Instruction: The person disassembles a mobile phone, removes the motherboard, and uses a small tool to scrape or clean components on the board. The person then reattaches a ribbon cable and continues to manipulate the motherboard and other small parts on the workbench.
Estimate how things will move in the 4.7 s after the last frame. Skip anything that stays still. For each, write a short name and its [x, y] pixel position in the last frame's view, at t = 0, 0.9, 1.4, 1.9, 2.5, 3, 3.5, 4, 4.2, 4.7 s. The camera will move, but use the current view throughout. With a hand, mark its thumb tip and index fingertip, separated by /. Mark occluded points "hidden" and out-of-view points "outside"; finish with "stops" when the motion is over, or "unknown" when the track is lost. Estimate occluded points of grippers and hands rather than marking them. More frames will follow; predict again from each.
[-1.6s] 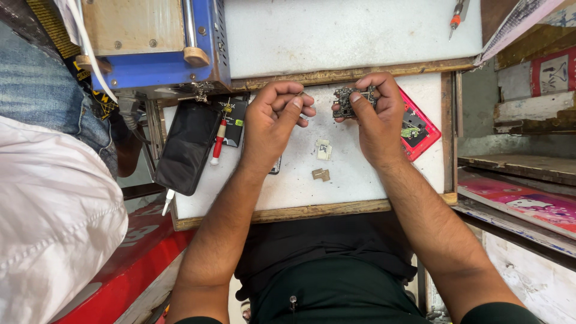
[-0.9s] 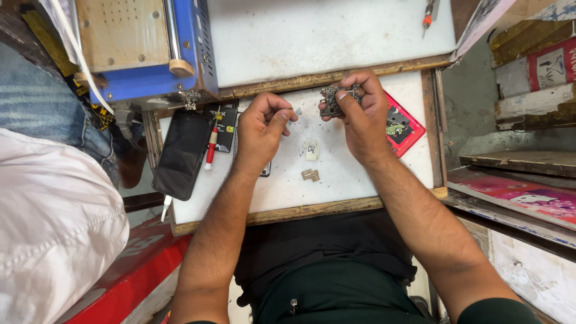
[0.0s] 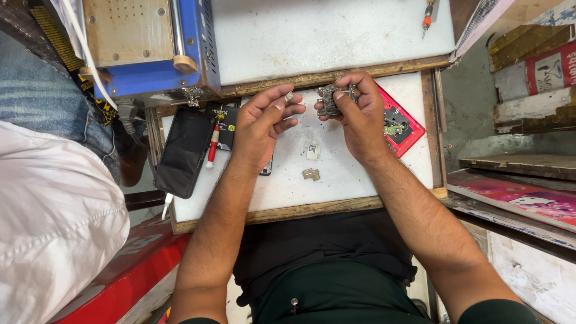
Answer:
phone motherboard: [337, 100] [332, 104] [333, 104] [333, 104] [332, 104] [329, 104] [331, 105] [324, 114] [324, 114] [325, 109]
small metal shield piece: [289, 96] [195, 102] hidden hidden hidden hidden hidden hidden hidden hidden
red screwdriver with white cap: [213, 145] [213, 145] hidden hidden hidden hidden hidden [246, 158] [247, 160] [241, 164]
left hand: [281, 103]/[290, 88] [193, 104]/[187, 102] [204, 99]/[192, 100] [205, 99]/[188, 96] [207, 100]/[189, 97] [206, 101]/[188, 99] [219, 118]/[214, 115] [230, 113]/[226, 110] [231, 109]/[228, 110] [229, 117]/[229, 115]
right hand: [338, 93]/[340, 83] [333, 98]/[335, 89] [335, 97]/[337, 88] [335, 97]/[337, 88] [335, 98]/[337, 88] [332, 96]/[334, 88] [333, 99]/[335, 91] [326, 108]/[326, 99] [325, 106]/[325, 99] [326, 102]/[326, 94]

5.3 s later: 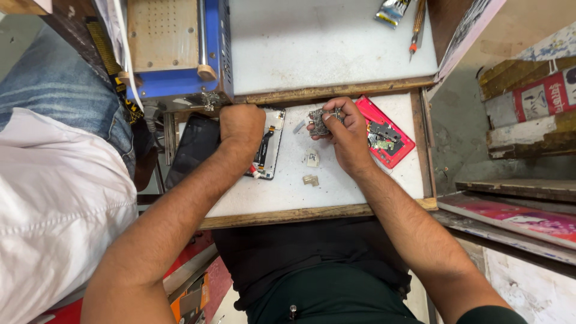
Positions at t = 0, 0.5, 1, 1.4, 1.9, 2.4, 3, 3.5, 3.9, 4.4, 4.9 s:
phone motherboard: [326, 121] [323, 122] [321, 128] [319, 134] [317, 143] [307, 164] [303, 156] [301, 156] [303, 155] [304, 157] [317, 142]
wooden drawer with white liner: [301, 158] [301, 158] [301, 158] [305, 162] [304, 171] [298, 178] [297, 166] [297, 166] [297, 166] [297, 166] [302, 159]
left hand: [249, 124]/[253, 126] [225, 122]/[225, 121] [290, 236]/[294, 232] [276, 219]/[287, 225] [281, 229]/[290, 231] [271, 237]/[278, 235] [235, 126]/[224, 121] [239, 116]/[233, 120] unknown
right hand: [325, 113]/[325, 106] [324, 117]/[323, 109] [324, 123]/[323, 115] [321, 129]/[320, 123] [319, 140]/[318, 134] [306, 159]/[305, 153] [302, 151]/[300, 146] [298, 151]/[295, 146] [301, 147]/[298, 143] [305, 151]/[303, 147] [318, 136]/[315, 131]

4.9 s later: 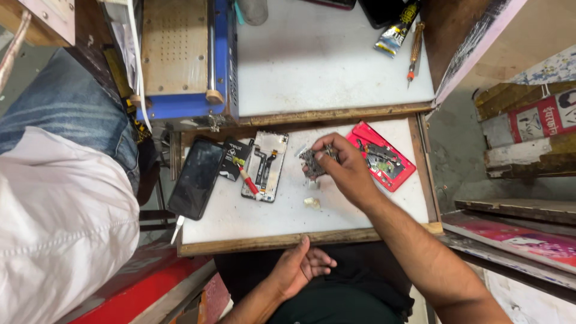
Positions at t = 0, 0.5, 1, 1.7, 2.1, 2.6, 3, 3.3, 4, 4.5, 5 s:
phone motherboard: [318, 161] [317, 158] [317, 159] [318, 157] [329, 149] [329, 147] [339, 144] [342, 144] [343, 157] [333, 157] [333, 159]
red screwdriver with white cap: [249, 183] [249, 183] [249, 183] [249, 183] [240, 185] [231, 188] [224, 194] stops
left hand: [305, 232]/[328, 251] [298, 251]/[305, 242] [305, 178]/[301, 145] [312, 176]/[303, 145] [296, 172]/[279, 145] [236, 190]/[228, 175] [272, 172]/[268, 161] [297, 158]/[298, 153] [307, 156]/[308, 148] [306, 154]/[307, 147] [315, 157]/[314, 150]
right hand: [319, 156]/[316, 151] [319, 155]/[315, 148] [324, 157]/[317, 139] [335, 156]/[316, 136] [330, 161]/[323, 135] [337, 150]/[320, 141] [339, 146]/[335, 138] [341, 147]/[337, 141] [349, 156]/[339, 159] [326, 159]/[326, 152] [324, 163]/[322, 156]

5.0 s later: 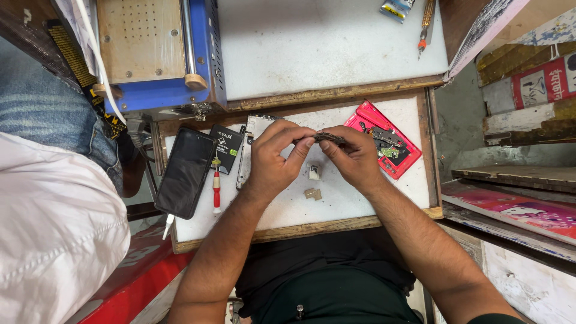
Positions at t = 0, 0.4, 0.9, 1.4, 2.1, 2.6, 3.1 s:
left hand: [313, 140]/[312, 132] [311, 137]/[311, 131] [305, 133]/[305, 129] [309, 138]/[308, 133] [311, 140]/[308, 138] [310, 140]/[308, 140] [316, 144]/[317, 144]
right hand: [323, 145]/[320, 136] [321, 148]/[319, 139] [334, 136]/[326, 131] [337, 131]/[327, 119] [334, 135]/[328, 121] [333, 136]/[327, 122] [330, 142]/[328, 134]

